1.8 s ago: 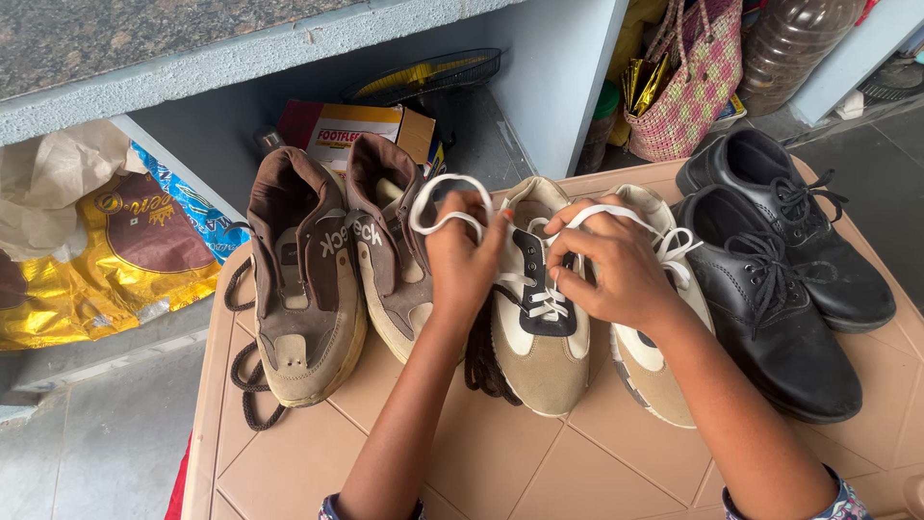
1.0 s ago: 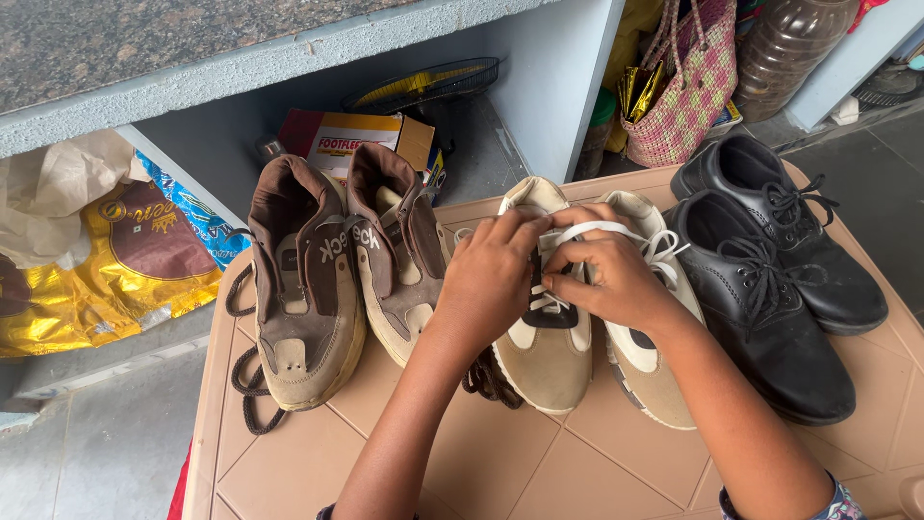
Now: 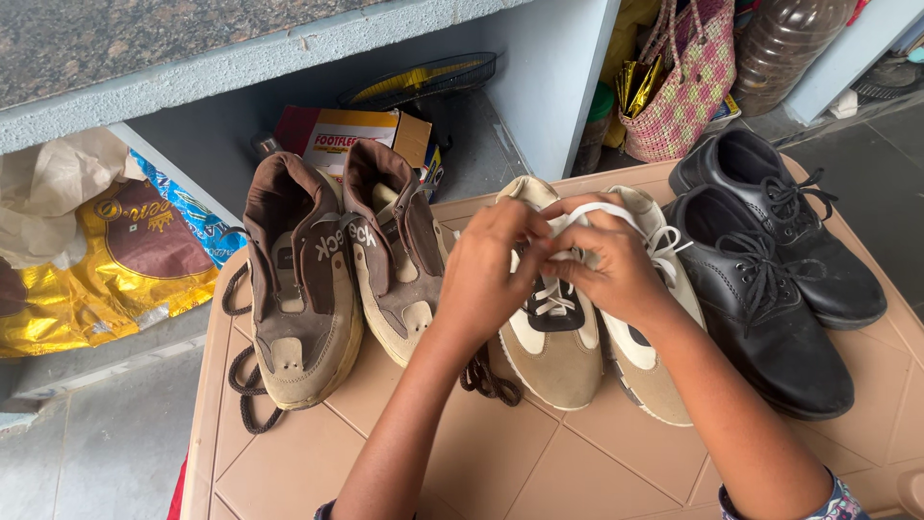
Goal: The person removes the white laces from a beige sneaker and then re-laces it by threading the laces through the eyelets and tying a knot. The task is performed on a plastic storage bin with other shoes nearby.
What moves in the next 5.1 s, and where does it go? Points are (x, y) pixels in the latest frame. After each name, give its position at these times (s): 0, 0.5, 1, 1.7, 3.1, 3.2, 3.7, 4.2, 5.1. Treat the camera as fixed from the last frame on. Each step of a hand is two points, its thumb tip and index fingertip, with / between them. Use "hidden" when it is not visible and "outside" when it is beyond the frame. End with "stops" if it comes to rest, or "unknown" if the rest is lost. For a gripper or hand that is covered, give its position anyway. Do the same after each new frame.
white shoelace: (563, 248) (561, 252) (575, 245) (593, 250) (555, 265) (555, 268) (588, 249) (577, 226) (557, 248)
left hand: (547, 246)/(540, 235) (543, 256)/(547, 244) (545, 269)/(546, 253) (545, 271)/(545, 253) (530, 246)/(543, 222) (532, 268)/(543, 238) (546, 274)/(547, 252) (553, 293)/(548, 260) (562, 291)/(553, 271)
right hand: (542, 269)/(550, 254) (557, 260)/(567, 239) (562, 248)/(571, 239) (561, 246)/(568, 239) (569, 260)/(556, 244) (571, 255)/(562, 244) (599, 218)/(594, 205) (595, 213)/(595, 162) (560, 258)/(553, 245)

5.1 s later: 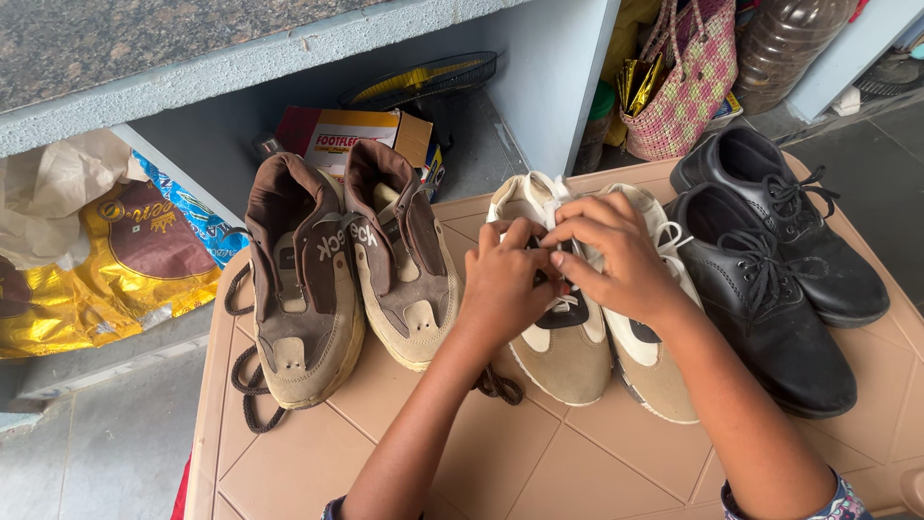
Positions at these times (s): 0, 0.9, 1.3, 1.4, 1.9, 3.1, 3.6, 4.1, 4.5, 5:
white shoelace: (557, 248) (552, 254) (549, 251) (553, 255) (546, 252) (546, 273) (512, 265) (541, 271) (502, 277) (522, 296)
left hand: (562, 291)/(553, 271) (557, 272)/(552, 252) (548, 266)/(533, 246) (559, 277)/(547, 249) (548, 254)/(533, 238) (538, 265)/(546, 250) (535, 240)/(523, 224) (541, 273)/(543, 253) (480, 250)/(473, 237) (518, 281)/(532, 221)
right hand: (560, 258)/(553, 245) (564, 254)/(564, 251) (556, 256)/(564, 251) (558, 255)/(564, 247) (554, 260)/(561, 256) (564, 252)/(558, 232) (547, 266)/(554, 257) (557, 251)/(553, 241) (555, 303)/(571, 294) (551, 307)/(558, 301)

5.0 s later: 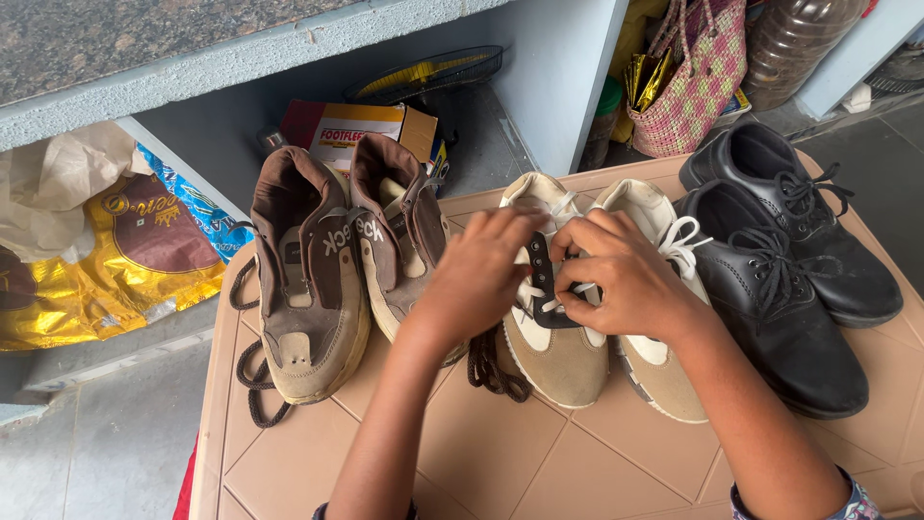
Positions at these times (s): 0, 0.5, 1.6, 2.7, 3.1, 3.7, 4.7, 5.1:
white shoelace: (531, 290) (560, 292) (576, 266) (594, 243) (621, 237) (601, 252) (623, 240) (643, 238)
left hand: (528, 275)/(543, 214) (527, 289)/(539, 268) (554, 269)/(551, 254) (556, 258)/(548, 241) (564, 264)/(569, 265) (544, 284)/(543, 265) (552, 270)/(564, 242) (551, 288)/(553, 272)
right hand: (561, 302)/(568, 296) (582, 284)/(587, 280) (579, 282)/(580, 255) (568, 259)/(574, 254) (595, 246)/(595, 236) (569, 259)/(573, 252) (617, 231)/(613, 223) (653, 196)/(650, 188)

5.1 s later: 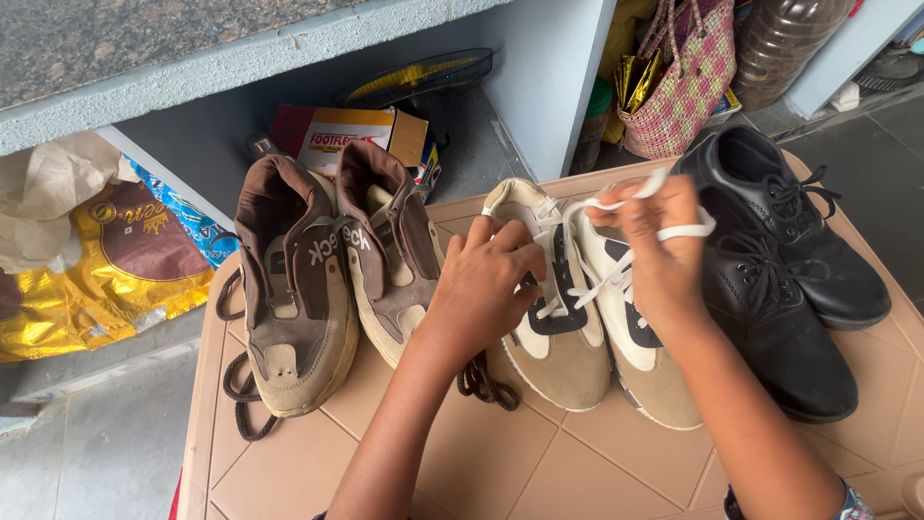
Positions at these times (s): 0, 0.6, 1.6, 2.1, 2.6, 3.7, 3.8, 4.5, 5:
beige and white sneaker: (549, 298) (547, 298) (541, 301) (537, 301) (538, 302) (530, 299) stops
white shoelace: (624, 246) (630, 253) (579, 235) (549, 281) (538, 270) (543, 268) (531, 256) (542, 304) (505, 296)
left hand: (535, 296)/(536, 280) (554, 313)/(547, 275) (539, 295)/(534, 283) (550, 306)/(549, 274) (533, 272)/(528, 262) (535, 270)/(538, 263) (525, 253)/(524, 250) (554, 290)/(548, 280) (524, 253)/(529, 244)
right hand: (631, 204)/(630, 196) (592, 251)/(603, 234) (561, 300)/(568, 275) (544, 286)/(543, 277) (544, 286)/(556, 274) (562, 284)/(557, 254) (548, 292)/(551, 275) (560, 267)/(562, 258) (540, 307)/(542, 288)

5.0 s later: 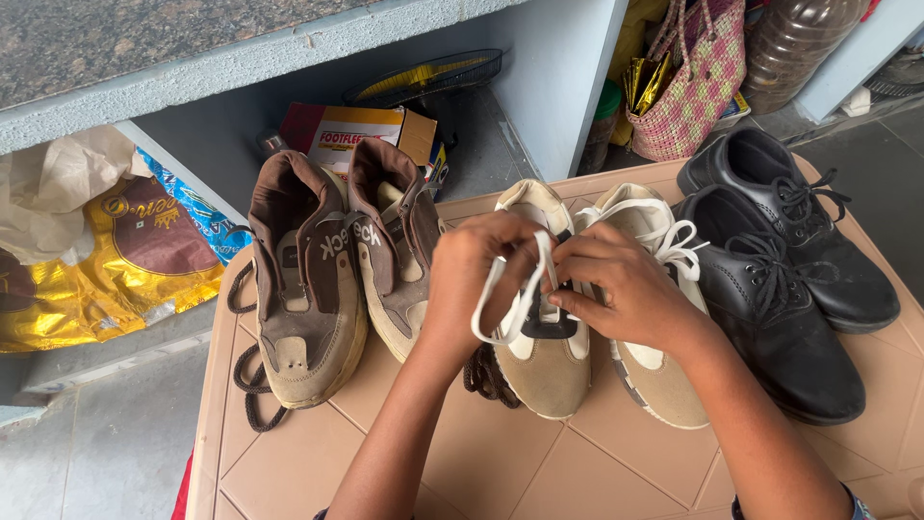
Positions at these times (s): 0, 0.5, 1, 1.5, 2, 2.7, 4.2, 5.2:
white shoelace: (517, 292) (504, 295) (495, 323) (512, 323) (521, 334) (538, 317) (570, 270) (571, 305)
left hand: (536, 249)/(542, 240) (530, 240)/(539, 219) (489, 325)/(504, 280) (479, 325)/(525, 273) (515, 292)/(535, 253) (552, 281)/(551, 271) (549, 269)/(548, 259) (550, 268)/(556, 254)
right hand: (550, 304)/(552, 285) (548, 290)/(556, 279) (543, 302)/(546, 293) (546, 321)/(547, 315) (545, 305)/(552, 296) (547, 306)/(567, 287) (555, 294)/(564, 245) (543, 298)/(559, 287)

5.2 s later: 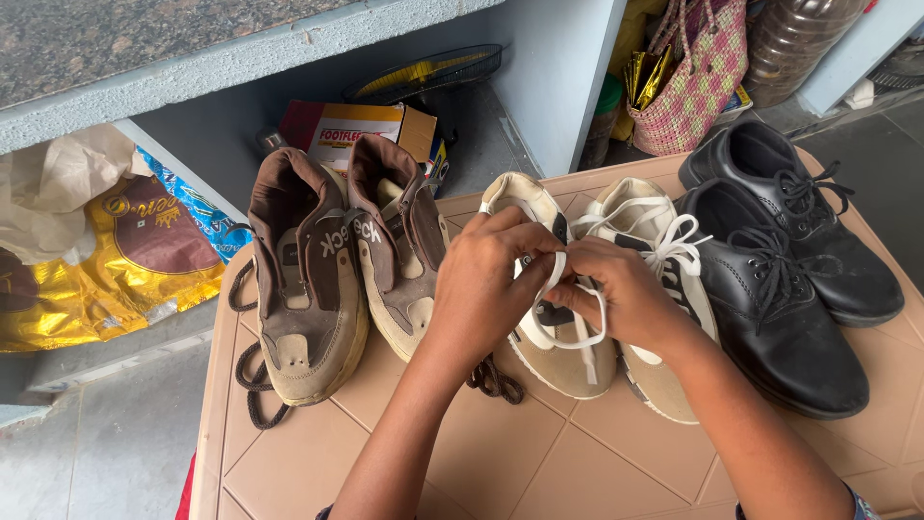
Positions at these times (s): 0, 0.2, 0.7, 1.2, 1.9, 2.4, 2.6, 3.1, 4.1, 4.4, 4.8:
white shoelace: (570, 300) (571, 295) (597, 277) (558, 288) (572, 269) (565, 278) (572, 294) (563, 300) (591, 273) (574, 276) (578, 282)
left hand: (549, 264)/(554, 249) (543, 260)/(549, 247) (550, 269)/(554, 263) (536, 245)/(544, 229) (551, 274)/(557, 264) (549, 262)/(550, 235) (543, 284)/(547, 236) (546, 295)/(549, 262) (567, 278)/(578, 245) (564, 292)/(548, 279) (567, 310)/(547, 280)
right hand: (543, 294)/(559, 283) (549, 280)/(549, 274) (574, 251)/(570, 246) (567, 278)/(558, 262) (573, 267)/(576, 233) (557, 269)/(570, 262) (573, 269)/(570, 261) (572, 270)/(573, 253) (611, 238)/(596, 201) (589, 263)/(590, 257) (598, 245)/(545, 205)

